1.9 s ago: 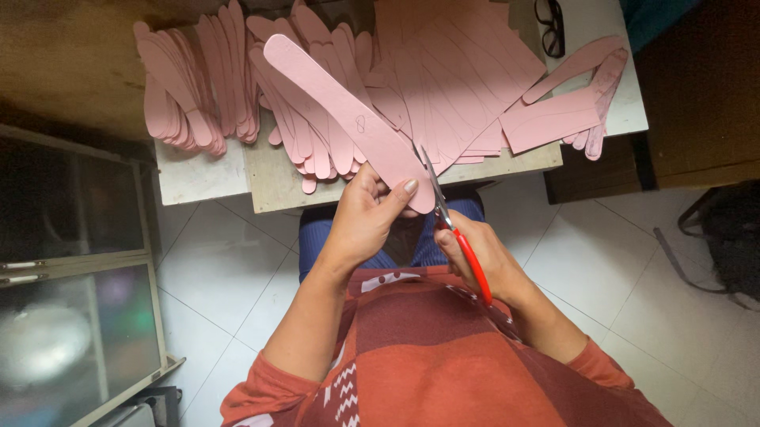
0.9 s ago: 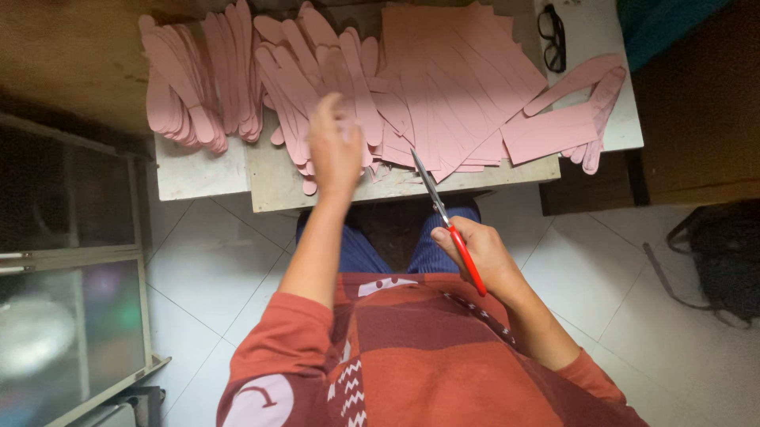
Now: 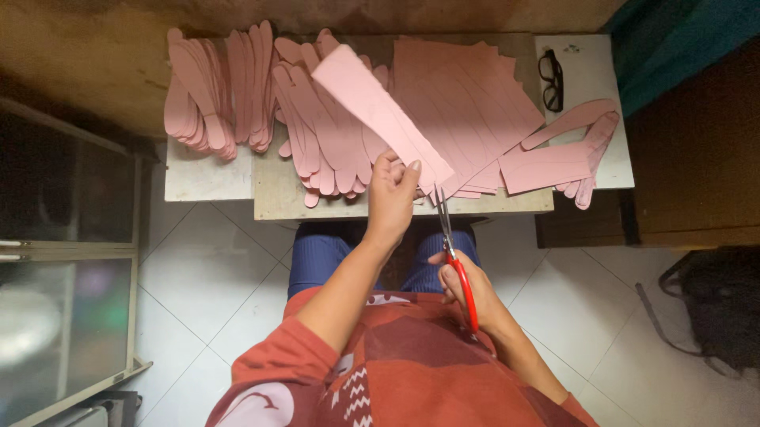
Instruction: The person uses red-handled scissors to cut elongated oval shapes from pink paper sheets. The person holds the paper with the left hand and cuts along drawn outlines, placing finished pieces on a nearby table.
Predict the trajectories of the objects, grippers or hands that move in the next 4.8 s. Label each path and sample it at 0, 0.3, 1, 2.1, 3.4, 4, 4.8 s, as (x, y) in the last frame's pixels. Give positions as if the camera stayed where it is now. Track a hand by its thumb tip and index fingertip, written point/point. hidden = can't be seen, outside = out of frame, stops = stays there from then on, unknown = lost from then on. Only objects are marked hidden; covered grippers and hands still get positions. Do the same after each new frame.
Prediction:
red-handled scissors: (450, 251) (443, 249) (436, 258) (441, 268) (451, 264) stops
pink paper strip with drawn outline: (380, 116) (327, 108) (373, 122) (371, 126) (389, 130) (405, 148) (406, 150)
left hand: (420, 159)/(412, 145) (389, 170)/(375, 148) (409, 201)/(400, 172) (407, 206)/(398, 174) (419, 212)/(412, 179) (426, 216)/(420, 185) (429, 215)/(425, 185)
right hand: (443, 268)/(434, 264) (432, 270)/(424, 257) (427, 283)/(418, 266) (433, 281)/(440, 297) (439, 270)/(451, 287) (447, 272)/(434, 279) (442, 266)/(443, 285)

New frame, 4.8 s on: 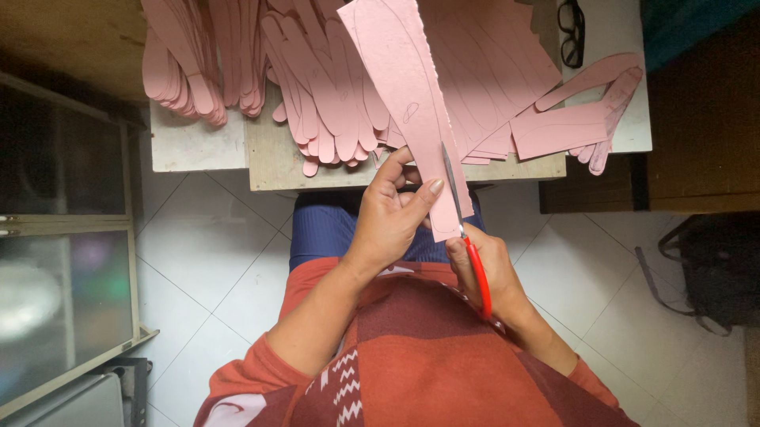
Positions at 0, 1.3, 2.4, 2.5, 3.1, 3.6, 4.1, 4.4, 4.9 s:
red-handled scissors: (463, 234) (467, 238) (469, 235) (470, 237) (468, 236) (467, 233) (478, 231) (478, 228) (471, 232)
pink paper strip with drawn outline: (412, 113) (425, 151) (442, 189) (443, 191) (439, 191) (435, 187) (454, 211) (452, 211) (433, 211)
left hand: (437, 184)/(432, 151) (436, 186)/(431, 157) (440, 179)/(437, 152) (444, 181)/(441, 154) (438, 180)/(436, 157) (415, 156)/(402, 119) (435, 173)/(423, 135) (433, 172)/(422, 136) (429, 163)/(421, 130)
right hand: (450, 237)/(449, 256) (451, 256)/(427, 219) (444, 262)/(445, 203) (443, 265)/(445, 203) (452, 252)/(451, 244) (453, 239)/(448, 240) (448, 239)/(437, 205) (460, 232)/(440, 209) (460, 243)/(458, 248)

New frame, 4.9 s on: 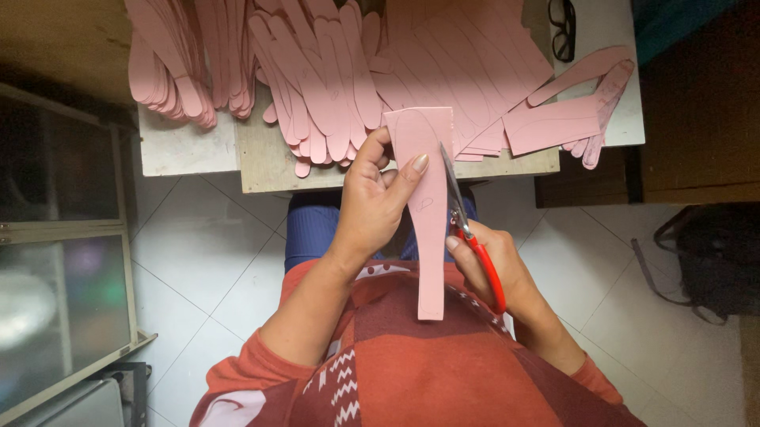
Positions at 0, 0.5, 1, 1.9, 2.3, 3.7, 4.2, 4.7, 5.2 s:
red-handled scissors: (465, 230) (470, 219) (474, 221) (454, 187) (452, 197) (453, 221) (450, 199) (463, 196) (457, 206)
pink paper strip with drawn outline: (426, 210) (439, 226) (437, 227) (418, 222) (402, 222) (348, 227) (346, 164) (352, 183) (335, 163)
left hand: (421, 162)/(412, 129) (440, 172)/(435, 141) (439, 169)/(435, 140) (432, 165)/(433, 140) (422, 165)/(423, 138) (391, 193)/(410, 170) (410, 155)/(414, 127) (419, 171)/(434, 170) (406, 167)/(420, 162)
right hand: (454, 241)/(453, 246) (456, 230)/(440, 210) (460, 227)/(456, 243) (443, 209)/(433, 209) (439, 207)/(439, 218) (448, 234)/(450, 244) (443, 204)/(421, 213) (470, 218)/(430, 187) (468, 217)/(433, 227)

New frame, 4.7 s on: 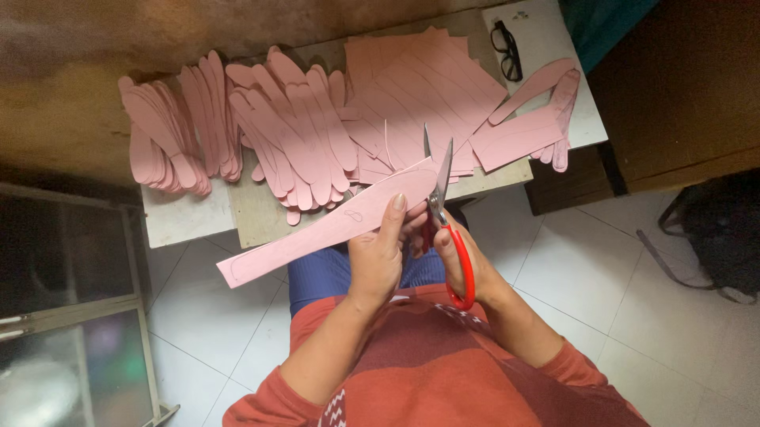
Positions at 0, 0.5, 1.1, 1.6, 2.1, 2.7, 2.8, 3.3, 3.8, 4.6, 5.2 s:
red-handled scissors: (439, 218) (437, 228) (429, 236) (433, 234) (438, 241) (440, 244) (440, 243) (442, 250) (442, 248) (441, 251) (462, 236)
pink paper strip with drawn outline: (338, 223) (319, 207) (301, 162) (316, 162) (320, 157) (324, 147) (322, 145) (352, 150) (349, 147) (359, 160) (370, 178)
left hand: (397, 202)/(413, 198) (384, 200)/(397, 193) (365, 187)/(365, 182) (403, 200)/(396, 194) (402, 203)/(397, 192) (395, 204)/(385, 185) (389, 199)/(372, 178) (404, 213)/(392, 191) (400, 210)/(388, 184) (394, 205)/(387, 184) (391, 197)/(387, 176)
right hand: (447, 237)/(411, 215) (446, 236)/(421, 251) (437, 250)/(432, 270) (435, 256)/(409, 234) (439, 260)/(431, 262) (434, 259)/(446, 274) (433, 259)/(440, 271) (431, 263)/(429, 262) (434, 259)/(448, 278) (432, 263)/(431, 267) (443, 251)/(448, 259)

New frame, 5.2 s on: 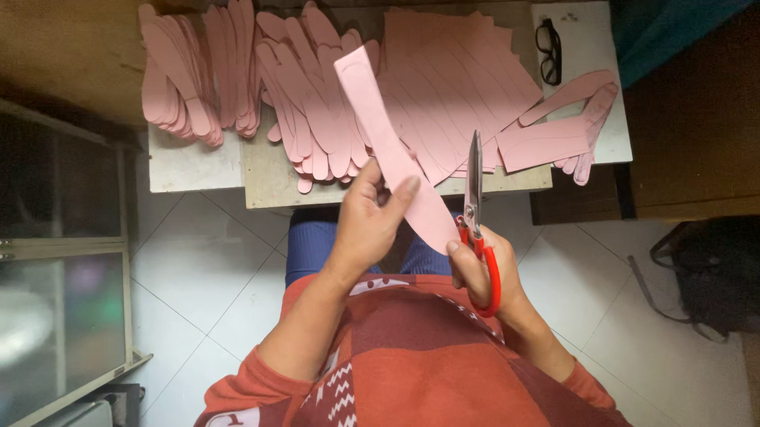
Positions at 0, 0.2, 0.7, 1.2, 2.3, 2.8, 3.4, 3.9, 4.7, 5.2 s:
red-handled scissors: (474, 231) (466, 243) (448, 238) (444, 238) (447, 233) (450, 228) (452, 229) (455, 212) (453, 212) (451, 223)
pink paper strip with drawn outline: (393, 157) (386, 193) (433, 268) (436, 261) (445, 272) (447, 277) (443, 273) (431, 267) (390, 261) (382, 272)
left hand: (413, 180)/(411, 157) (353, 142)/(352, 121) (420, 200)/(405, 157) (418, 195)/(398, 154) (422, 190)/(415, 164) (429, 189)/(421, 174) (426, 185)/(419, 172) (437, 180)/(431, 173) (431, 177)/(429, 170) (434, 195)/(431, 191)
right hand: (452, 244)/(455, 252) (450, 259)/(449, 258) (427, 266)/(419, 227) (423, 277)/(414, 228) (417, 269)/(422, 218) (423, 268)/(418, 223) (435, 245)/(428, 233) (447, 222)/(427, 195) (457, 218)/(437, 235) (457, 232)/(426, 231)

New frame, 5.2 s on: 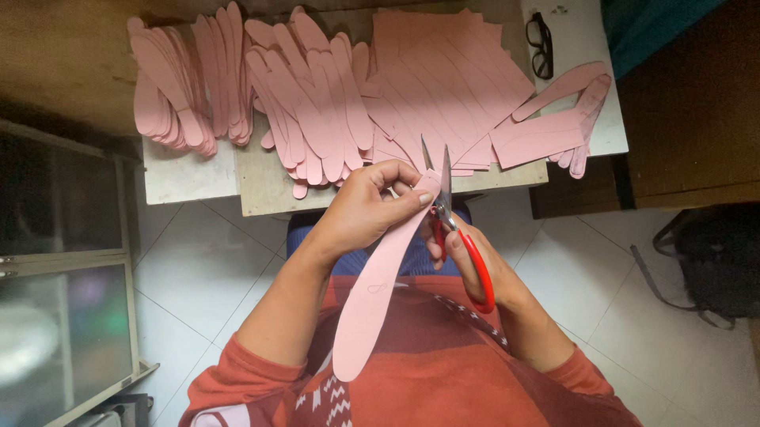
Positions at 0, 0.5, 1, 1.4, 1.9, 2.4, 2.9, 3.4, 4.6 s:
red-handled scissors: (446, 223) (454, 243) (445, 222) (446, 223) (448, 229) (447, 227) (448, 227) (444, 231) (434, 235)
pink paper strip with drawn outline: (379, 275) (347, 281) (337, 195) (340, 210) (330, 194) (327, 158) (329, 153) (333, 129) (326, 95)
left hand: (428, 196)/(425, 192) (415, 218)/(415, 216) (423, 184)/(420, 159) (424, 191)/(421, 172) (419, 182)/(423, 170) (425, 182)/(412, 156) (429, 194)/(419, 172) (418, 197)/(409, 162) (329, 111)/(290, 84)
right hand: (452, 232)/(422, 232) (450, 255)/(456, 268) (449, 228)/(422, 246) (460, 236)/(414, 218) (464, 239)/(426, 249) (451, 235)/(429, 250) (454, 239)/(429, 243) (442, 245)/(439, 261) (429, 243)/(433, 267)

